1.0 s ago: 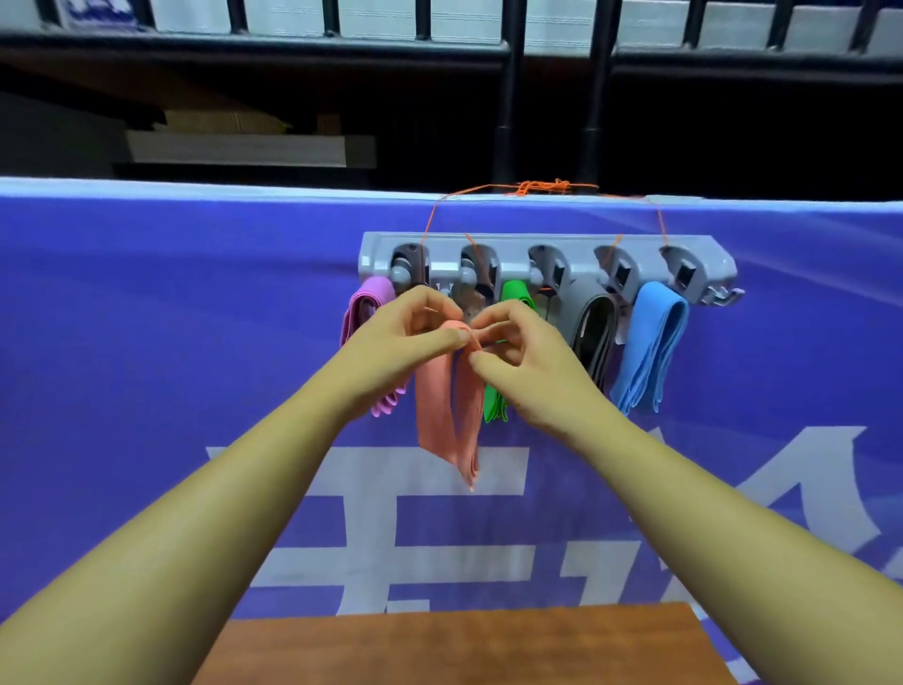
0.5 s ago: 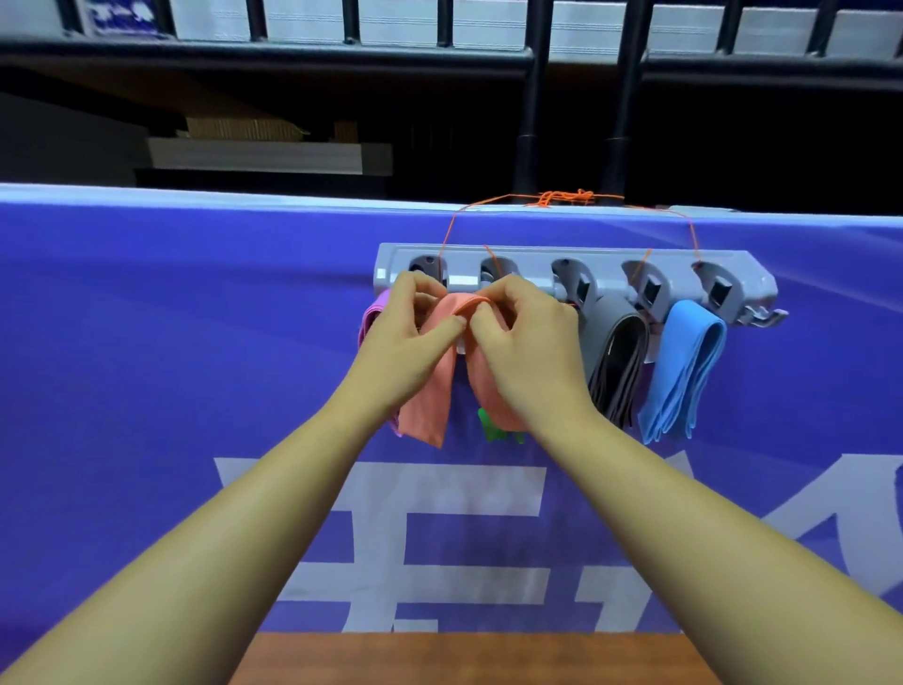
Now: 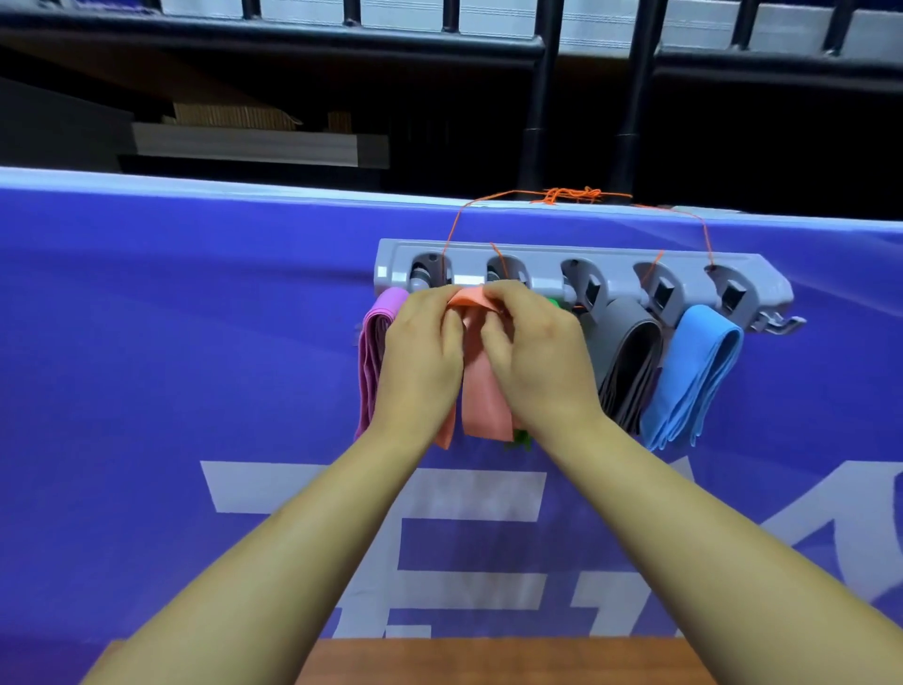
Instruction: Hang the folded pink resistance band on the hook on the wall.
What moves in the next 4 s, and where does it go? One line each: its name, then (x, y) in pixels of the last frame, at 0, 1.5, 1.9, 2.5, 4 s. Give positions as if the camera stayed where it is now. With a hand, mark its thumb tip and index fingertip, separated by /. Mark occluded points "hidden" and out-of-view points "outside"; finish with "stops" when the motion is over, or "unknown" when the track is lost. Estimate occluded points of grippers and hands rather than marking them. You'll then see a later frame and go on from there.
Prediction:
left hand: (444, 312)/(471, 292) (440, 352)/(445, 301) (461, 357)/(468, 316) (457, 334)/(467, 295) (460, 324)/(469, 295)
right hand: (490, 310)/(486, 294) (492, 331)/(481, 313) (480, 327)/(464, 307) (490, 334)/(478, 317) (488, 323)/(475, 302)

